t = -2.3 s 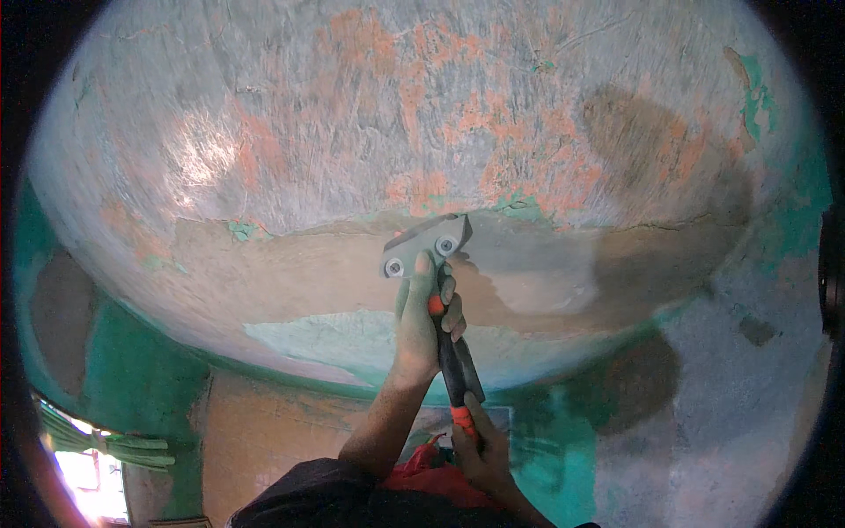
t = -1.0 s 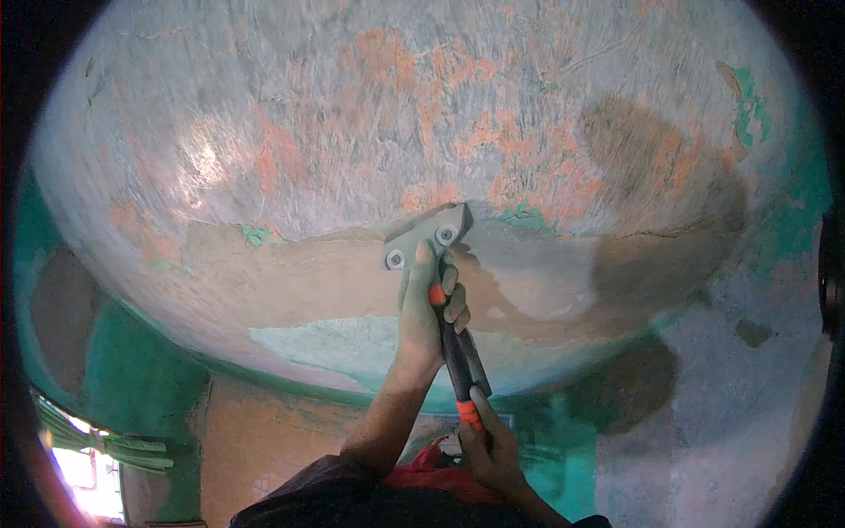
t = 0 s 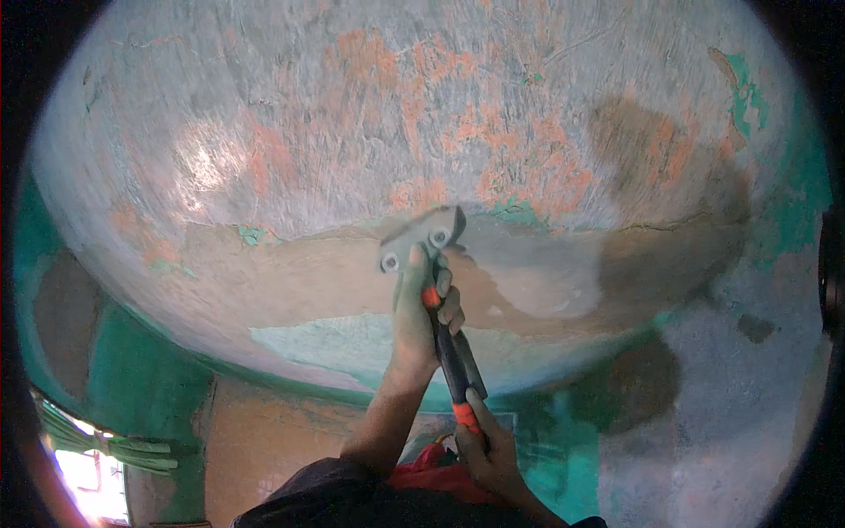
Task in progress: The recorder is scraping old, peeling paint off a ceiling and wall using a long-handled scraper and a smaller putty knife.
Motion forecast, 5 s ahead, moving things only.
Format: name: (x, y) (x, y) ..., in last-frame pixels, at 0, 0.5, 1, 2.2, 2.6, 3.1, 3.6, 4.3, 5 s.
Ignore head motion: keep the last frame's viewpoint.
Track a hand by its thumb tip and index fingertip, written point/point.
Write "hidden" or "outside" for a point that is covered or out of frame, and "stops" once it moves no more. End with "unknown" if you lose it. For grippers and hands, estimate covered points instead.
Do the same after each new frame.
long-handled scraper with black and orange handle: (438, 318) (437, 326) (437, 321) (434, 324) (434, 325) (430, 328) (426, 323) (429, 326) (443, 335)
left hand: (408, 252)/(437, 265) (406, 259)/(437, 271) (407, 250)/(435, 265) (401, 255)/(433, 269) (399, 257)/(429, 271) (397, 260)/(427, 273) (396, 256)/(427, 270) (401, 258)/(429, 275) (423, 268)/(448, 284)

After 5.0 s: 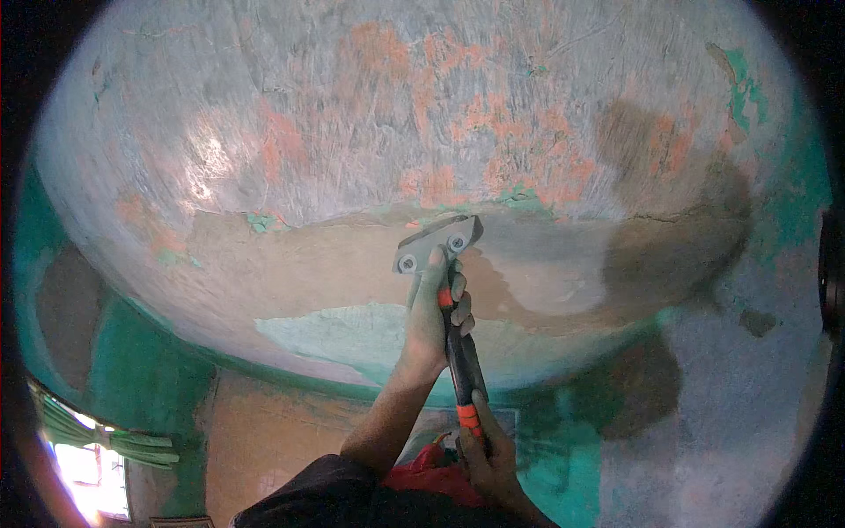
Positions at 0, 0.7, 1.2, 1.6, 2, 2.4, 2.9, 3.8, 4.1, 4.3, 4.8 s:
long-handled scraper with black and orange handle: (450, 321) (451, 317) (449, 317) (449, 314) (450, 317) (450, 315) (448, 312) (439, 311) (426, 316) (422, 318) (416, 316)
small putty knife: (479, 383) (478, 383) (476, 379) (477, 378) (478, 380) (477, 380) (476, 377) (472, 375) (464, 377) (460, 377) (450, 378)
left hand: (432, 255)/(456, 270) (434, 250)/(459, 266) (430, 248)/(455, 265) (431, 246)/(456, 263) (432, 247)/(456, 264) (432, 247)/(458, 265) (430, 244)/(456, 260) (411, 245)/(439, 260) (396, 249)/(425, 264) (392, 253)/(421, 265) (387, 250)/(417, 264)
right hand: (466, 436)/(475, 395) (460, 433)/(472, 393) (458, 432)/(469, 392) (460, 427)/(472, 388) (458, 430)/(473, 388) (457, 430)/(471, 389) (460, 432)/(470, 391) (456, 426)/(466, 385) (453, 428)/(459, 386) (448, 428)/(455, 388) (432, 425)/(445, 387)

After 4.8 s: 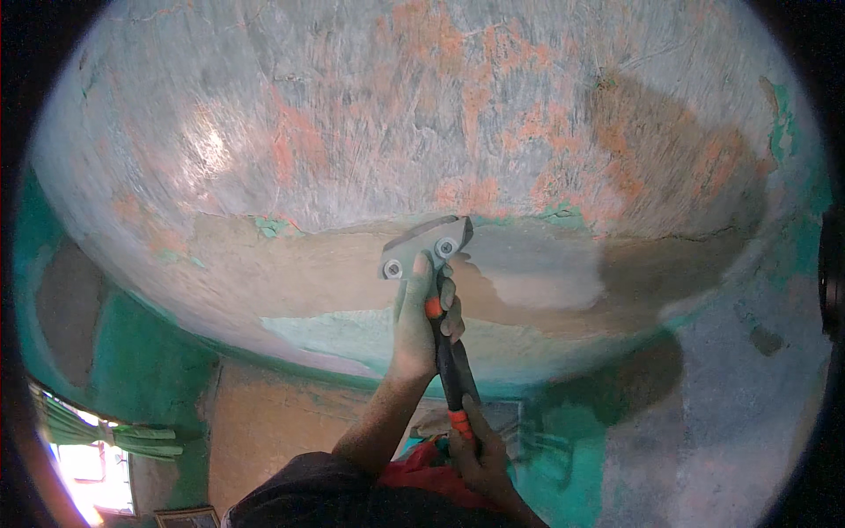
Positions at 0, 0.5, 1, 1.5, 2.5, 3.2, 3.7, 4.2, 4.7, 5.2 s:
long-handled scraper with black and orange handle: (440, 327) (437, 326) (434, 329) (431, 325) (414, 329) (414, 323) stops
small putty knife: (470, 388) (463, 386) (460, 387) (459, 385) (446, 386) (447, 382) stops
left hand: (412, 259)/(443, 274) (418, 256)/(446, 274) (416, 259)/(443, 275) (411, 254)/(437, 271) (387, 263)/(416, 275) (385, 257)/(413, 272) (391, 261)/(421, 279) stops
right hand: (451, 436)/(465, 397) (442, 433)/(456, 395) (442, 433)/(455, 396) (439, 433)/(453, 393) (429, 433)/(439, 396) (430, 432)/(441, 395) (429, 433)/(444, 395) (435, 432)/(446, 396) stops

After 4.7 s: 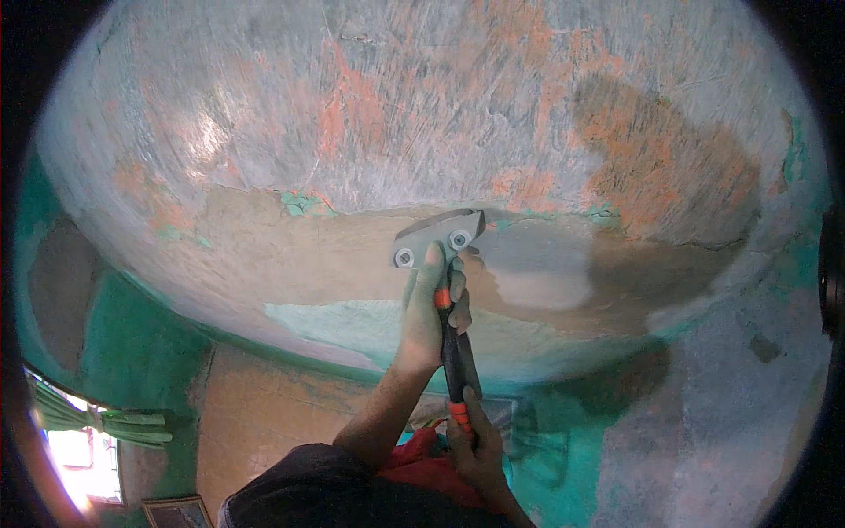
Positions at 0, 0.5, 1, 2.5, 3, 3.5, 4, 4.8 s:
right hand: (449, 426)/(466, 389) (453, 424)/(465, 388) (452, 425)/(465, 388) (452, 424)/(463, 386) (462, 416)/(471, 379) (461, 415)/(471, 375) (453, 418)/(465, 378) (441, 424)/(456, 385)

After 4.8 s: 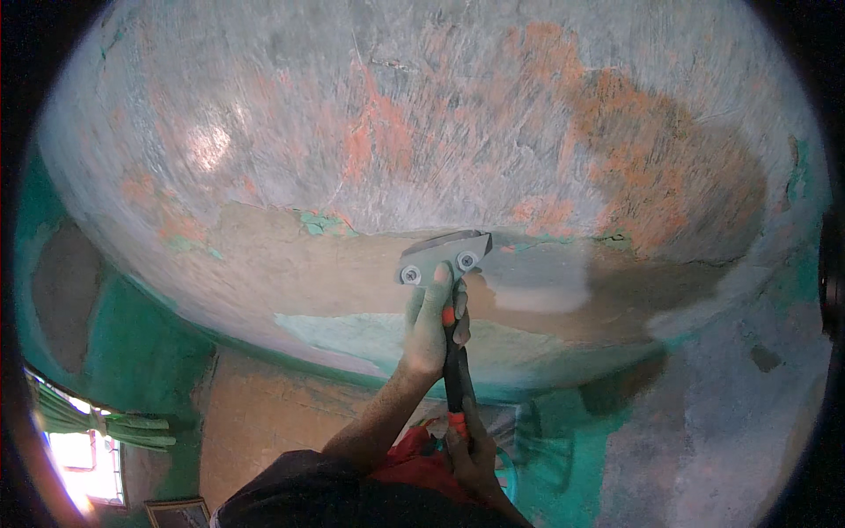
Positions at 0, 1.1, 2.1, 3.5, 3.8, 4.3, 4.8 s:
long-handled scraper with black and orange handle: (450, 337) (452, 335) (454, 334) (463, 328) (474, 328) (600, 330) (668, 323)
small putty knife: (469, 391) (467, 390) (467, 390) (476, 388) (486, 389) (583, 383) hidden
left hand: (436, 266)/(460, 289) (443, 269)/(465, 290) (447, 262)/(467, 285) (456, 256)/(478, 282) (466, 251)/(487, 276) (620, 244)/(627, 272) (697, 255)/(688, 275)
right hand: (452, 433)/(466, 396) (447, 428)/(459, 398) (448, 428)/(464, 393) (453, 429)/(470, 393) (463, 431)/(478, 395) (562, 436)/(570, 388) (625, 410)/(638, 376)

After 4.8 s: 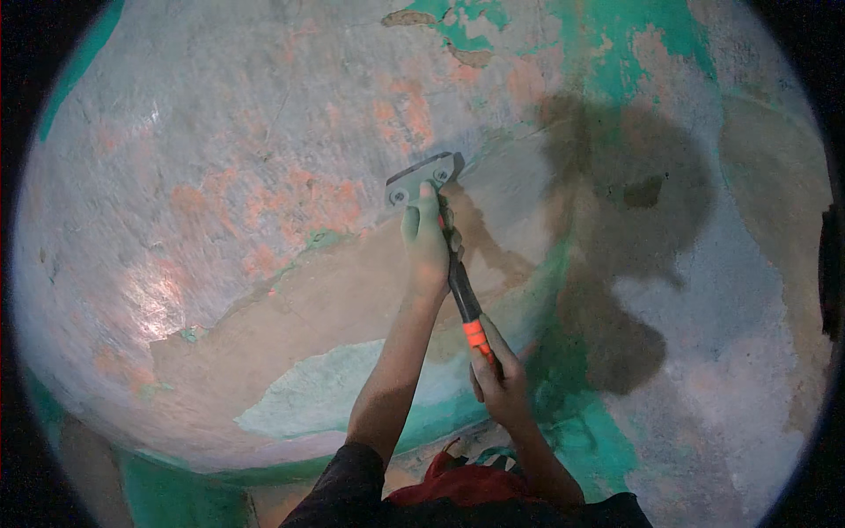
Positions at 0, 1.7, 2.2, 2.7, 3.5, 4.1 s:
long-handled scraper with black and orange handle: (452, 259) (470, 251) (470, 247) (472, 236) (481, 214) (511, 229)
left hand: (424, 187)/(441, 206) (460, 178)/(461, 200) (459, 179)/(462, 198) (459, 170)/(464, 191) (464, 149)/(476, 167) (498, 159)/(500, 179)
right hand: (475, 357)/(479, 319) (482, 341)/(486, 307) (484, 340)/(488, 306) (489, 328)/(496, 293) (503, 309)/(504, 270) (529, 303)/(527, 275)

